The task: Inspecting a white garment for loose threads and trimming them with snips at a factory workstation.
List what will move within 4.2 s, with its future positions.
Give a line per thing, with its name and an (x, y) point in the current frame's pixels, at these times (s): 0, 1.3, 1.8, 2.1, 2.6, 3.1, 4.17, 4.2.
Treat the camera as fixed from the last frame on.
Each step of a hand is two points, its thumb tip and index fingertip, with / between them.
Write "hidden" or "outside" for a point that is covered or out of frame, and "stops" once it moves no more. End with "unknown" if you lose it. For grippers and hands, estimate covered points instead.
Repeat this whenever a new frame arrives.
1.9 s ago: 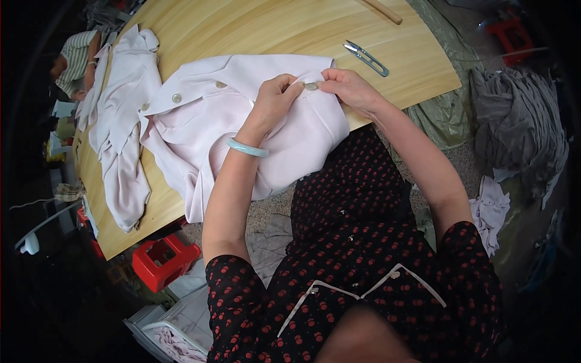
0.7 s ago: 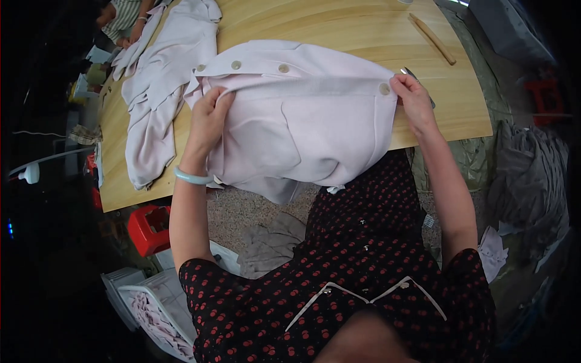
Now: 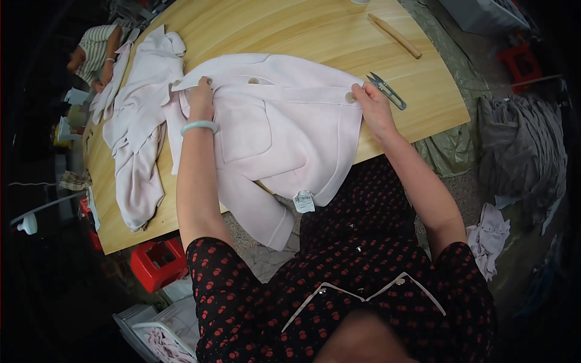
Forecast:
white buttoned jacket: (268, 127) (273, 139) (271, 138) (276, 134) (273, 141) stops
left hand: (200, 80)/(203, 88) (185, 158)/(196, 153) (173, 162)/(190, 150) (178, 169)/(194, 156) (213, 159)/(218, 167) (288, 108)/(280, 98) (295, 117)/(285, 114) (296, 117)/(286, 114)
right hand: (349, 88)/(348, 94) (331, 68)/(321, 74) (327, 60)/(325, 64) (342, 36)/(339, 40) (305, 90)/(298, 76) (310, 117)/(306, 111) (308, 115)/(301, 114) (308, 115)/(301, 114)

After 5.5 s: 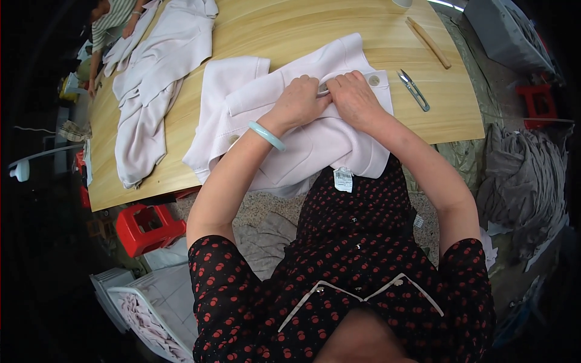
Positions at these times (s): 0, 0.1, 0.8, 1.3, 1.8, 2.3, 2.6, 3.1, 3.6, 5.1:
white buttoned jacket: (295, 127) (295, 128) (298, 131) (300, 132) (302, 129) (294, 126) (290, 125) (289, 118) (276, 119) (280, 132)
left hand: (325, 97)/(313, 94) (325, 99)/(314, 93) (317, 94)/(315, 92) (318, 94)/(315, 91) (317, 93)/(315, 91) (317, 92)/(314, 86) (312, 90)/(308, 85) (249, 105)/(248, 97) (245, 170)/(230, 152) (263, 122)/(258, 118)
right hand: (334, 94)/(333, 91) (334, 94)/(333, 92) (338, 94)/(332, 92) (338, 92)/(330, 89) (337, 91)/(328, 87) (327, 85)/(334, 79) (326, 88)/(329, 80) (329, 74)/(321, 56) (284, 106)/(272, 94) (293, 129)/(285, 125)

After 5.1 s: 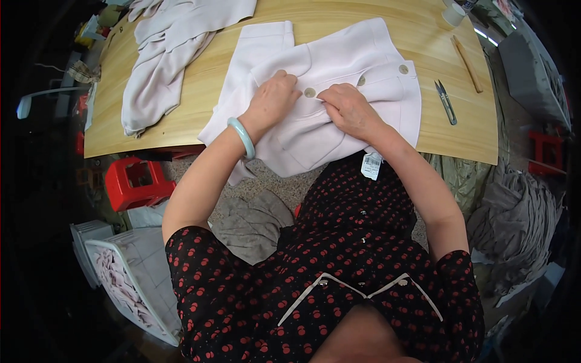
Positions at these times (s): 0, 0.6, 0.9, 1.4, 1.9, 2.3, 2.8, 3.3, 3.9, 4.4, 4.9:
left hand: (298, 90)/(293, 86) (296, 95)/(294, 90) (303, 93)/(301, 91) (308, 87)/(307, 94) (312, 93)/(305, 95) (310, 99)/(304, 96) (307, 99)/(305, 95) (308, 100)/(306, 96) stops
right hand: (328, 105)/(321, 100) (321, 104)/(317, 101) (321, 100)/(318, 96) (318, 96)/(318, 89) (321, 95)/(321, 92) (324, 95)/(321, 92) (325, 97)/(321, 94) (326, 96)/(321, 94) (326, 97)/(321, 93) stops

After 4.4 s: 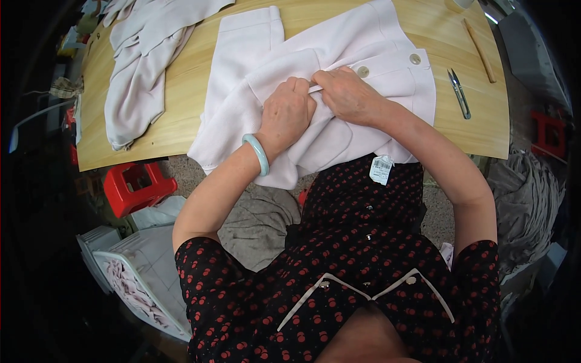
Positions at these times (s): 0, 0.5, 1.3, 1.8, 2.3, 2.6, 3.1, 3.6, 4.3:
white buttoned jacket: (320, 102) (319, 101) (316, 99) (318, 102) (317, 99) (318, 102) (312, 89) (315, 74) (315, 72)
pointed wooden stick: (480, 50) (480, 50) (480, 50) (480, 50) (480, 50) (480, 50) (480, 50) (480, 50) (456, 41)
left hand: (307, 99)/(303, 93) (308, 100)/(304, 93) (302, 98)/(300, 91) (304, 99)/(303, 92) (301, 98)/(302, 93) (303, 100)/(304, 94) (298, 83)/(297, 78) (289, 52)/(287, 52) (298, 48)/(292, 45)
right hand: (326, 94)/(324, 89) (329, 94)/(319, 89) (323, 93)/(319, 90) (327, 92)/(318, 90) (324, 93)/(315, 88) (325, 95)/(317, 90) (317, 82)/(315, 77) (311, 57)/(310, 53) (466, 64)/(466, 51)

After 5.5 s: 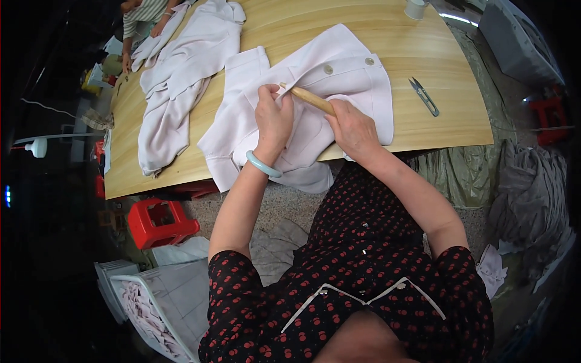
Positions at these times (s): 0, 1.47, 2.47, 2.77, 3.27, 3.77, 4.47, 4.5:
white buttoned jacket: (298, 109) (299, 111) (291, 115) (288, 116) (288, 116) (288, 115) (284, 120) (283, 120)
pointed wooden stick: (316, 101) (301, 96) (283, 141) (275, 139) (264, 133) (264, 125) (251, 171) (250, 172)
left hand: (285, 93)/(280, 91) (292, 101)/(287, 106) (250, 130)/(253, 131) (246, 129)/(247, 128) (249, 133)/(249, 133) (244, 129)/(245, 134) (225, 163)/(226, 159) (225, 163)/(226, 159)
right hand: (329, 119)/(333, 106) (312, 108)/(316, 103) (305, 154)/(307, 150) (293, 152)/(296, 144) (280, 143)/(283, 135) (284, 134)/(290, 129) (280, 180)/(280, 169) (279, 180)/(279, 169)

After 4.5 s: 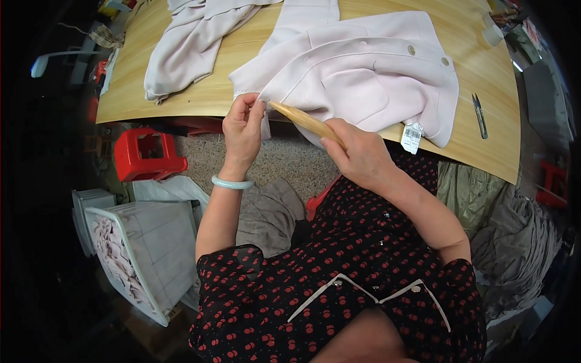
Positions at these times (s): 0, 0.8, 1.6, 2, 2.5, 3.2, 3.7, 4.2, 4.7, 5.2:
pointed wooden stick: (309, 123) (297, 106) (477, 69) (486, 77) (495, 82) stops
left hand: (262, 102)/(264, 98) (270, 99)/(270, 97) (234, 96)/(236, 97) (344, 57)/(336, 53) (350, 62)/(345, 66) (358, 83)/(351, 70) (357, 72)/(348, 67) (356, 65)/(354, 70) (360, 75)/(354, 69) (356, 71)/(352, 76)
right hand: (327, 142)/(330, 129) (309, 126)/(311, 114) (473, 86)/(477, 82) (484, 84)/(488, 78) (384, 86)/(376, 75) (382, 97)/(376, 89) (372, 80)/(370, 75) (367, 74)/(364, 67) (367, 76)/(361, 68) (372, 82)/(365, 69)

